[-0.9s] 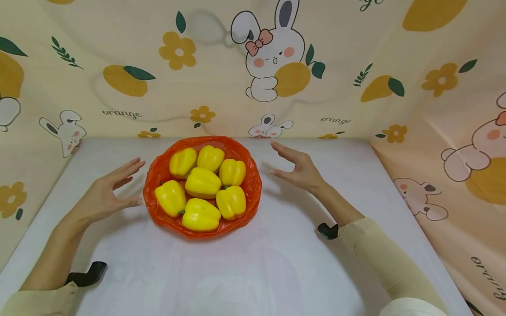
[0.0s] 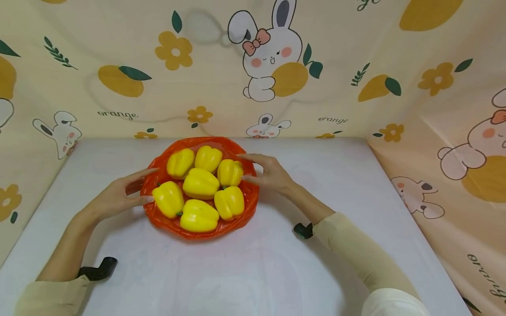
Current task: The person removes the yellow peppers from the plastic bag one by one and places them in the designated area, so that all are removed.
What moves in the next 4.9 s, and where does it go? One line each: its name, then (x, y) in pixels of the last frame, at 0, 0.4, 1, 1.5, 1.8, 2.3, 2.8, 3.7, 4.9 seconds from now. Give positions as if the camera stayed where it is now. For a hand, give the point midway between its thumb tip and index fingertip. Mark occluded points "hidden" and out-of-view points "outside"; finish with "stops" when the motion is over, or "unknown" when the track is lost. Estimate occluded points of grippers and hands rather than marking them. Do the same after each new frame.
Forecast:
yellow bell pepper: (230, 173) (230, 173) (230, 173) (232, 171) (234, 164) (249, 151) (270, 144) (289, 146) (287, 146)
right hand: (245, 168) (239, 172) (234, 172) (235, 170) (238, 163) (253, 150) (275, 143) (294, 144) (292, 143)

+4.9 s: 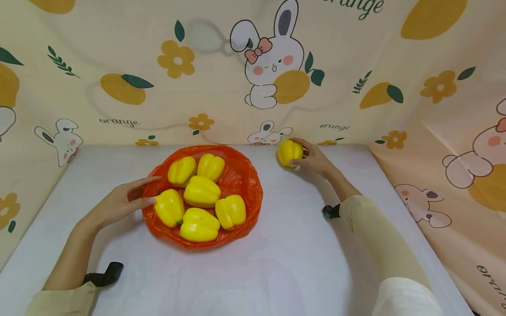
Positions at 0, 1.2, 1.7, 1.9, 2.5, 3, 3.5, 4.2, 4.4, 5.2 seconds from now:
yellow bell pepper: (231, 212) (231, 212) (231, 212) (231, 212) (231, 212) (231, 212) (230, 212) (231, 211) (235, 208) (263, 173)
right hand: (294, 150) (296, 144) (281, 154) (273, 162) (253, 185) (239, 199) (234, 209) (234, 211) (237, 207) (268, 171)

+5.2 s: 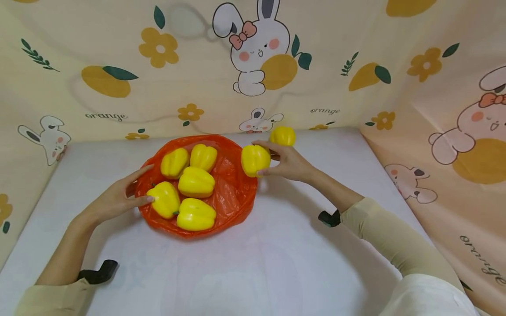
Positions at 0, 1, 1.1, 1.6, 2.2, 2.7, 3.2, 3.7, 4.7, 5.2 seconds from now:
yellow bell pepper: (255, 161) (289, 128) (293, 126) (302, 128) (307, 131) (306, 137) stops
right hand: (260, 158) (295, 125) (298, 124) (308, 124) (314, 126) (312, 133) (310, 134) (310, 131) (284, 131) (262, 137)

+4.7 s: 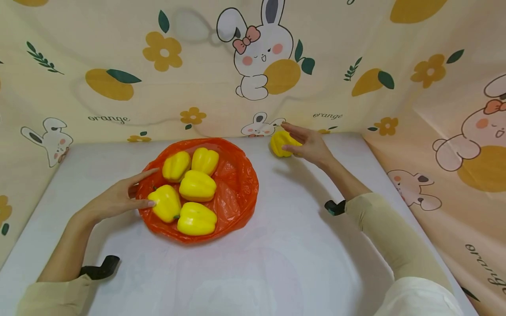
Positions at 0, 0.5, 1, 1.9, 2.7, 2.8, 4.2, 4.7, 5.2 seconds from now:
yellow bell pepper: (205, 162) (205, 162) (205, 162) (205, 162) (205, 158) (205, 159) (217, 150) (239, 144) (264, 140)
right hand: (286, 136) (264, 141) (245, 147) (219, 158) (212, 157) (211, 158) (223, 147) (245, 141) (271, 138)

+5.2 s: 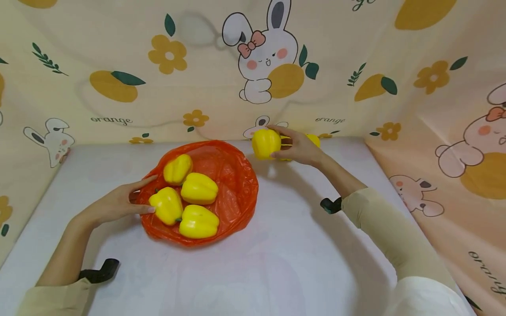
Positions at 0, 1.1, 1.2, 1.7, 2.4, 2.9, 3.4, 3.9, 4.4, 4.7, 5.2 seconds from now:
yellow bell pepper: (266, 144) (310, 131) (314, 131) (328, 134) (332, 140) (328, 146) stops
right hand: (273, 141) (318, 127) (322, 126) (337, 129) (341, 135) (336, 140) (334, 144) (334, 143) (334, 143) (336, 140) (333, 134)

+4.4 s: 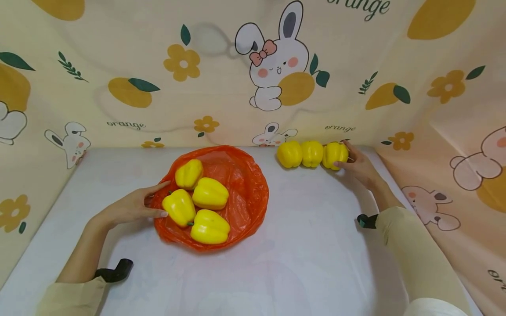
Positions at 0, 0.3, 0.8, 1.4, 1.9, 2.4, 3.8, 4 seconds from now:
right hand: (343, 151) (346, 148) (343, 142) (320, 145) (293, 153) (266, 158) (214, 189) (213, 191)

